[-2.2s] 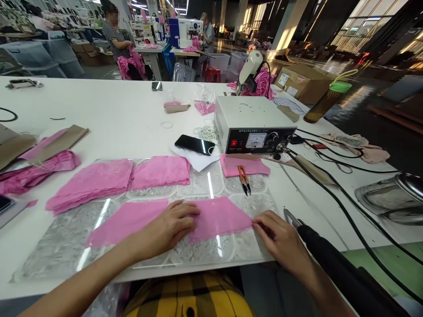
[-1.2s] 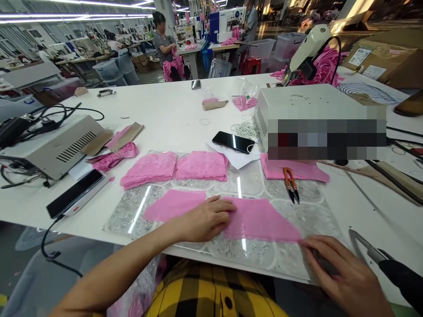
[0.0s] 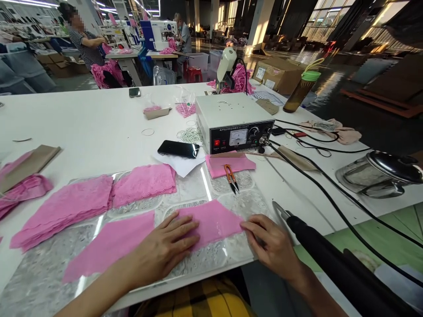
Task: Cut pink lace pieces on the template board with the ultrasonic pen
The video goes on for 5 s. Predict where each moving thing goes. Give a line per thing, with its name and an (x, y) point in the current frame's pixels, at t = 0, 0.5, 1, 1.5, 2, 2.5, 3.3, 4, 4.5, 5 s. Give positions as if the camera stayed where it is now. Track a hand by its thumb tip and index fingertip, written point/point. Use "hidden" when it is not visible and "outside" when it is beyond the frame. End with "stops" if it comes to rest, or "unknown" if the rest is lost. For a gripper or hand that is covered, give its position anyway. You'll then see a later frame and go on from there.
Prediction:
black ultrasonic pen with metal tip: (334, 264) (334, 264) (334, 264) (334, 264) (329, 260) (347, 252) (330, 244) (346, 239) (288, 245) (230, 251)
left hand: (188, 252)/(203, 238) (205, 265)/(221, 234) (225, 250)/(240, 230) (225, 253)/(237, 227) (227, 254)/(238, 227) (228, 255)/(237, 229) (229, 255)/(238, 229) (229, 256)/(237, 230) (160, 246)/(183, 239) (169, 253)/(188, 247)
right hand: (251, 229)/(239, 225) (253, 230)/(238, 223) (262, 237)/(249, 228) (261, 235)/(247, 224) (292, 241)/(321, 227) (354, 251)/(338, 228) (324, 243)/(313, 225) (369, 233)/(337, 197) unknown

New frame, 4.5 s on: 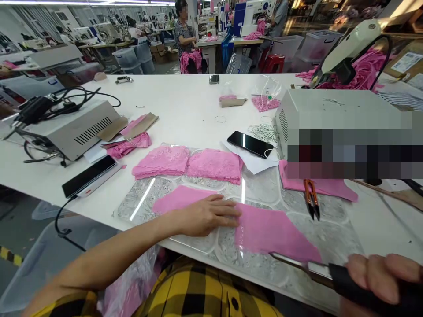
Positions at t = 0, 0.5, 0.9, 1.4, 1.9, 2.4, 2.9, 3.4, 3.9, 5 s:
black ultrasonic pen with metal tip: outside (336, 284) (329, 280) (297, 266) (267, 254) (263, 246) (263, 245) (255, 242) (238, 229) (129, 211)
left hand: (217, 220)/(239, 227) (223, 231)/(240, 237) (224, 232)/(241, 238) (213, 221)/(234, 227) (195, 239)/(207, 222) (197, 244)/(210, 221) (197, 246)/(211, 221) (197, 246)/(210, 222) (161, 206)/(178, 199) (151, 208)/(169, 208)

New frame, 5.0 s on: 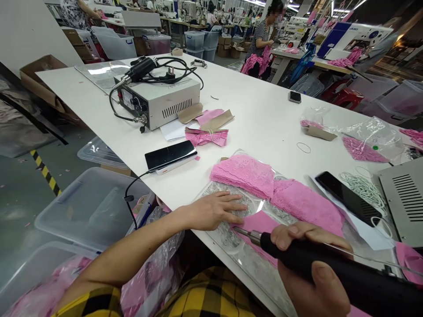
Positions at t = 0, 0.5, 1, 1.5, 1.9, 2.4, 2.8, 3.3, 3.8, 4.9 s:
black ultrasonic pen with metal tip: (337, 274) (340, 272) (340, 257) (348, 257) (408, 265) (384, 250) (382, 250) (373, 249) (362, 252) outside
left hand: (222, 215)/(242, 224) (221, 215)/(242, 224) (217, 212)/(232, 227) (215, 213)/(232, 226) (224, 222)/(243, 231) (225, 223)/(245, 231) (225, 223)/(243, 232) (224, 224)/(242, 233) (224, 224)/(242, 234) (258, 229)/(266, 224)
right hand: (318, 260)/(312, 240) (308, 252)/(305, 243) (315, 242)/(313, 229) (326, 240)/(322, 230) (363, 235)/(364, 227) (348, 229)/(351, 222) (351, 231)/(352, 225) (340, 230)/(340, 227) (331, 232)/(331, 225) (381, 247)/(384, 240)

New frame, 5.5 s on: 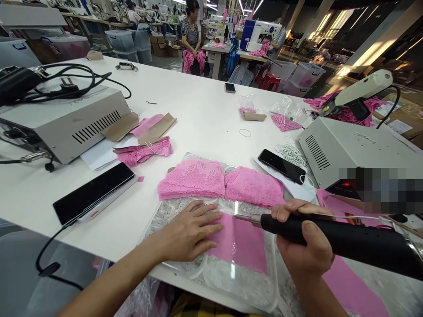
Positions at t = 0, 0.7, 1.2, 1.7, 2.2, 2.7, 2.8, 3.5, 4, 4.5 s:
black ultrasonic pen with metal tip: (334, 238) (374, 249) (366, 251) (367, 251) (414, 271) (397, 258) (401, 260) (413, 267) (419, 269) (414, 269)
left hand: (217, 245)/(224, 229) (214, 243)/(225, 228) (213, 243)/(225, 228) (212, 243)/(225, 227) (236, 250)/(245, 239) (255, 247)/(256, 236) (254, 247)/(256, 236) (257, 248)/(266, 237) (259, 252)/(265, 240) (259, 251)/(267, 240)
right hand: (302, 222)/(303, 214) (336, 231)/(334, 221) (329, 231)/(328, 222) (324, 226)/(325, 224) (370, 247)/(365, 236) (359, 233)/(357, 225) (359, 233)/(357, 225) (366, 241)/(366, 232) (371, 242)/(371, 234) (362, 238)/(363, 232)

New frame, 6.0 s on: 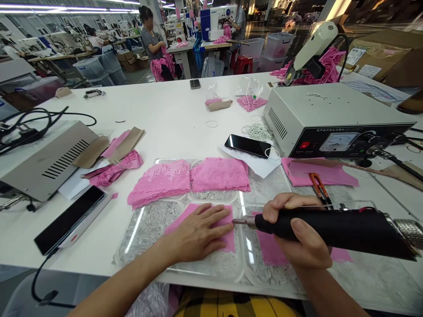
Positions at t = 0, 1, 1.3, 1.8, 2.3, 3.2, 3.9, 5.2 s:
black ultrasonic pen with metal tip: (327, 229) (331, 241) (330, 240) (410, 228) (395, 217) (362, 212) (376, 223) (388, 233)
left hand: (228, 244)/(233, 227) (228, 253)/(233, 236) (227, 253)/(232, 235) (266, 270)/(268, 246) (266, 265)/(269, 242) (269, 269)/(269, 242) (268, 275)/(268, 251) (274, 284)/(273, 264)
right hand: (295, 219)/(290, 209) (303, 237)/(294, 224) (297, 235)/(290, 225) (369, 215)/(362, 203) (352, 208)/(342, 198) (322, 203)/(318, 198) (339, 216)/(327, 206) (349, 233)/(334, 221)

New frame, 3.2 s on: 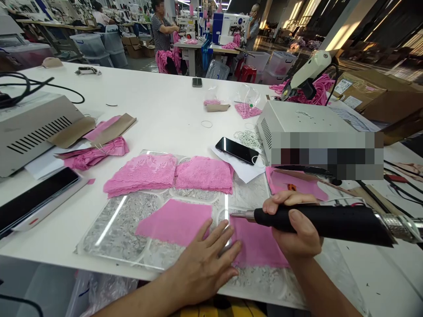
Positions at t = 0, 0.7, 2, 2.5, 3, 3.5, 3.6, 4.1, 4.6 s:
black ultrasonic pen with metal tip: (321, 222) (330, 233) (337, 242) (378, 240) (351, 232) (387, 239) (387, 241) (379, 234) (418, 247)
left hand: (236, 271)/(241, 245) (234, 277)/(238, 254) (238, 286)/(240, 266) (235, 250)/(239, 233) (236, 250)/(238, 229) (234, 247)/(239, 230) (235, 248)/(240, 230) (231, 245)/(239, 230) (229, 244)/(240, 228)
right hand: (290, 211)/(287, 206) (302, 224)/(294, 214) (306, 240)/(297, 228) (342, 225)/(339, 217) (315, 218)/(313, 212) (348, 225)/(342, 216) (348, 224)/(342, 217) (344, 220)/(341, 215) (373, 230)/(368, 222)

